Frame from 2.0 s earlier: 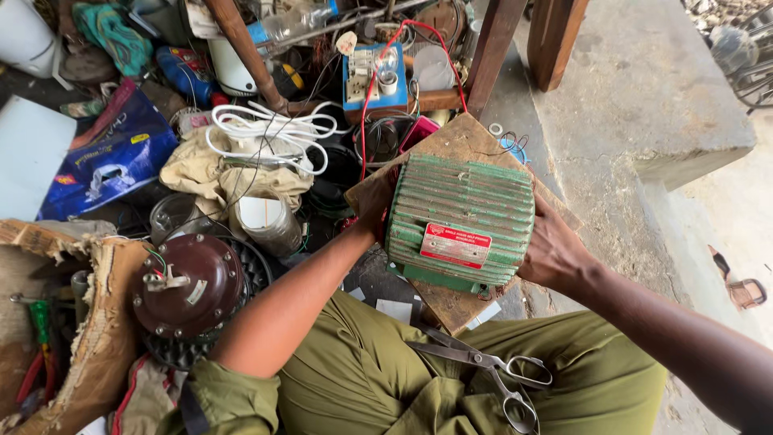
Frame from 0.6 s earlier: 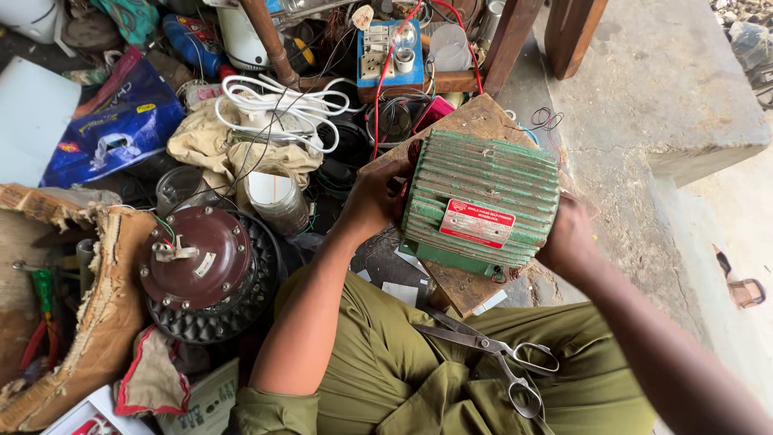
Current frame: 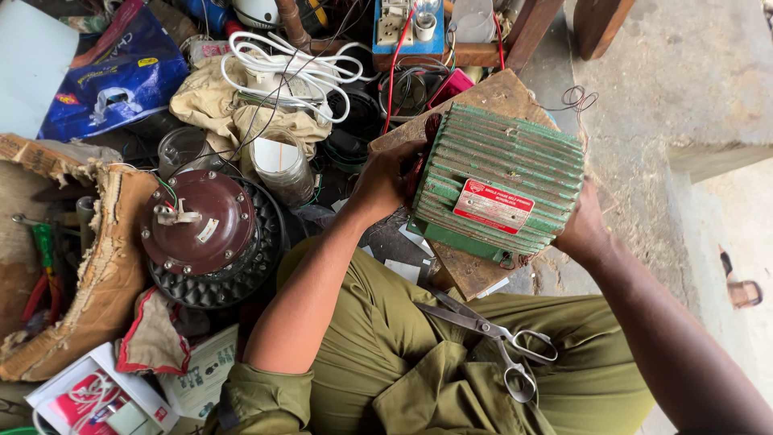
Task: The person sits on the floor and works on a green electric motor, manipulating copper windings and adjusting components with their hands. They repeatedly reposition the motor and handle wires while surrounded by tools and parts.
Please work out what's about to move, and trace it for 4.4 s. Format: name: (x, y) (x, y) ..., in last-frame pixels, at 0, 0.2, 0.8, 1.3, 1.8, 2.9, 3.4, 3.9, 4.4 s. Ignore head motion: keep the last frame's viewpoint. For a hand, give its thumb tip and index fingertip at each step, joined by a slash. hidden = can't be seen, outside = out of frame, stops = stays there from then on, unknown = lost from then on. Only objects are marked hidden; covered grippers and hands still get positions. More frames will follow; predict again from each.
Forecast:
green ribbed electric motor: (498, 181) (495, 183) (493, 183) (516, 201) (517, 207) (520, 203) (521, 204) (495, 188) (486, 186)
left hand: (424, 163)/(431, 142) (424, 160)/(427, 133) (429, 169)/(433, 131) (430, 199)/(417, 200) (432, 200)/(419, 212) (435, 200)/(438, 170) (433, 198)/(437, 162) (423, 171)/(419, 153) (416, 178)/(394, 188)
right hand: (518, 207)/(520, 189) (516, 205)/(516, 182) (543, 233)/(533, 221) (586, 226)/(562, 219) (569, 232)/(543, 214) (557, 223)/(555, 202) (544, 217)/(540, 190) (534, 223)/(532, 201) (534, 218)/(518, 205)

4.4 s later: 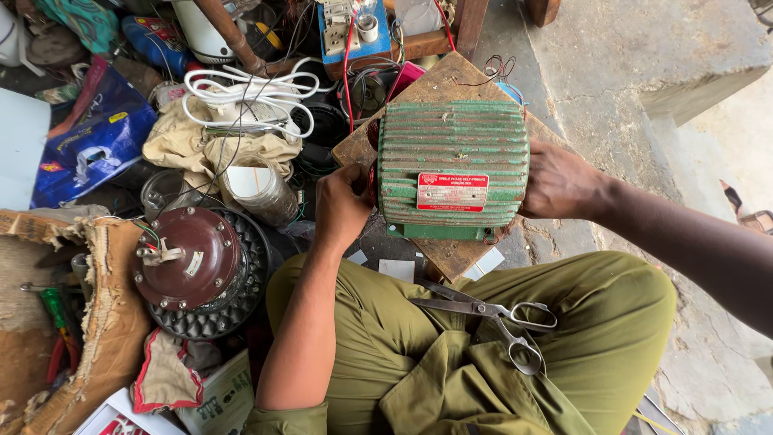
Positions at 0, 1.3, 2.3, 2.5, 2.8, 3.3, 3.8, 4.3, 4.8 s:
left hand: (383, 175)/(365, 189) (389, 168)/(387, 153) (378, 167)/(378, 173) (376, 173)/(376, 173) (378, 177)/(371, 179) (370, 177)/(376, 176) (389, 163)/(383, 139) (388, 170)/(387, 149) (385, 173)/(378, 151)
right hand: (506, 191)/(486, 181) (487, 179)/(493, 175) (512, 193)/(477, 177) (523, 186)/(481, 184) (532, 193)/(494, 188) (515, 147)/(490, 165) (516, 192)/(503, 170) (487, 180)/(490, 171) (486, 186)/(479, 165)

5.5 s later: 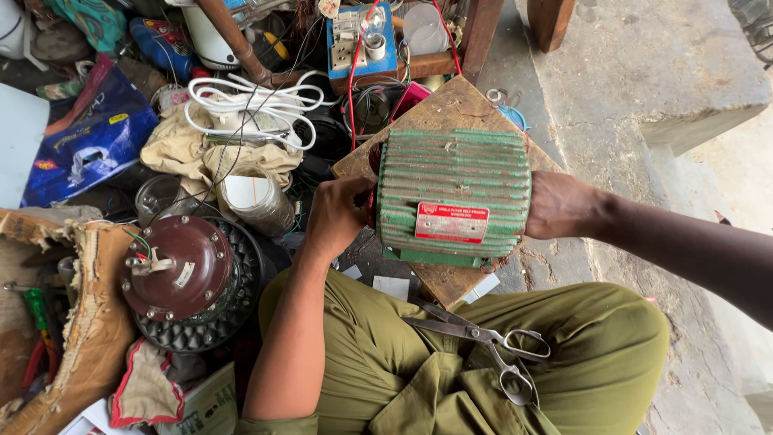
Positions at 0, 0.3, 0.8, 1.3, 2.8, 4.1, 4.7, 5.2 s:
left hand: (375, 195)/(373, 192) (378, 195)/(372, 197) (381, 195)/(379, 189) (392, 192)/(388, 173) (381, 192)/(377, 193) (393, 193)/(391, 166) (380, 203)/(366, 195) (364, 208)/(364, 207)
right hand: (512, 213)/(481, 205) (508, 219)/(483, 209) (511, 228)/(504, 210) (494, 210)/(494, 193) (519, 202)/(479, 201) (491, 208)/(489, 195) (489, 206)/(483, 183) (520, 202)/(488, 201)

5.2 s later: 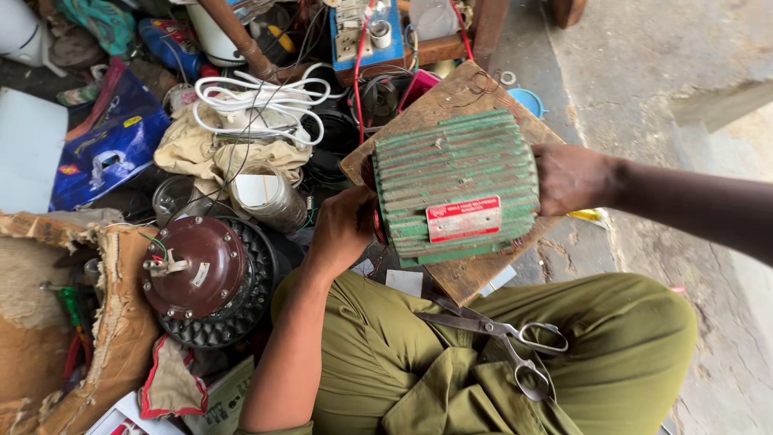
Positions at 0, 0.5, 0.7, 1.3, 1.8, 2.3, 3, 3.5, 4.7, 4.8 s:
left hand: (373, 204)/(373, 203) (382, 207)/(381, 198) (380, 207)/(374, 204) (386, 207)/(378, 188) (385, 206)/(383, 190) (380, 206)/(373, 212) (385, 202)/(371, 194) (395, 207)/(377, 191) (379, 210)/(375, 215) (379, 208)/(376, 211)
right hand: (536, 192)/(502, 192) (528, 155)/(479, 177) (527, 235)/(497, 218) (499, 198)/(492, 171) (490, 199)/(481, 179) (541, 198)/(514, 195) (529, 212)/(510, 188) (495, 204)/(507, 139) (541, 193)/(509, 203) (534, 199)/(504, 209)

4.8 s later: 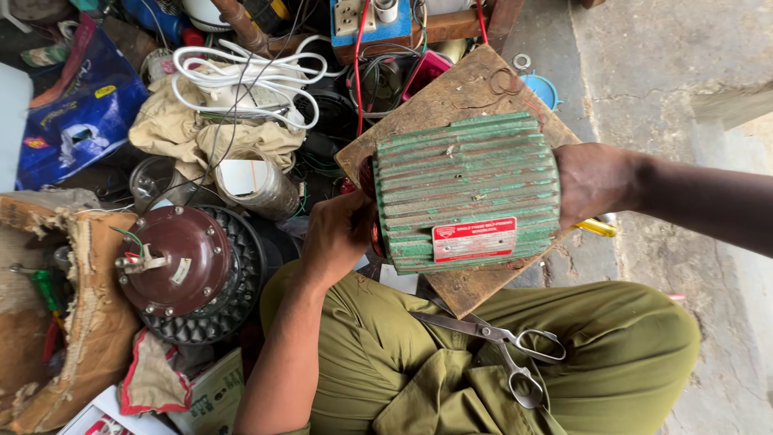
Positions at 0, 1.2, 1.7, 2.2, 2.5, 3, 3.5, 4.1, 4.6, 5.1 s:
green ribbed electric motor: (465, 192) (463, 187) (461, 186) (465, 186) (461, 177) (461, 169) (462, 172) (465, 172) (461, 180) (463, 192)
left hand: (377, 206)/(374, 209) (383, 202)/(382, 175) (399, 185)/(386, 156) (397, 163)/(382, 156) (371, 142)/(373, 126) (384, 139)/(379, 119) (377, 129)/(402, 121) (391, 152)/(397, 139) (375, 195)/(374, 203) (371, 201)/(369, 205)
right hand: (544, 200)/(510, 210) (499, 200)/(497, 173) (495, 200)/(487, 166) (498, 204)/(484, 163) (497, 197)/(475, 156) (484, 196)/(482, 147) (487, 200)/(481, 154) (491, 197)/(483, 158) (542, 200)/(497, 189) (550, 199)/(520, 198)

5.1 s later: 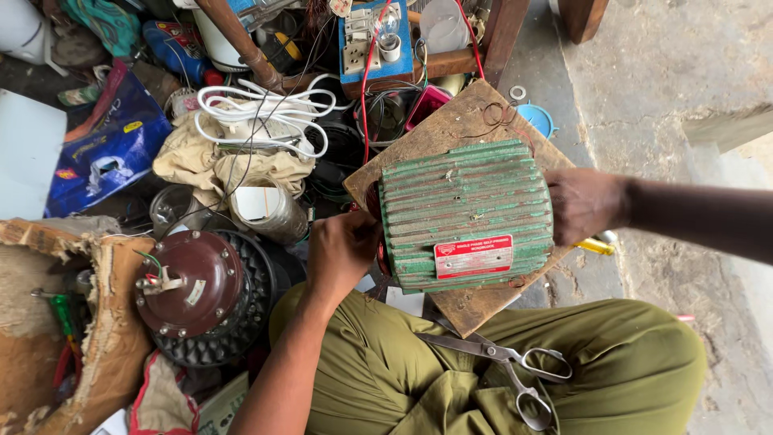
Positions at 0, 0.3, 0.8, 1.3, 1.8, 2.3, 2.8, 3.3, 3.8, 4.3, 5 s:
left hand: (377, 224)/(375, 228) (380, 235)/(375, 234) (381, 232)/(379, 229) (388, 219)/(383, 196) (390, 224)/(387, 206) (385, 226)/(385, 212) (389, 223)/(387, 203) (391, 223)/(388, 211) (387, 225)/(377, 235) (384, 225)/(379, 234) (383, 218)/(379, 223)
right hand: (550, 221)/(520, 220) (549, 218)/(526, 217) (533, 231)/(496, 219) (526, 226)/(520, 189) (504, 222)/(497, 198) (502, 230)/(489, 200) (505, 216)/(503, 196) (506, 225)/(504, 204) (542, 235)/(534, 228) (537, 235)/(509, 228) (537, 240)/(512, 223)

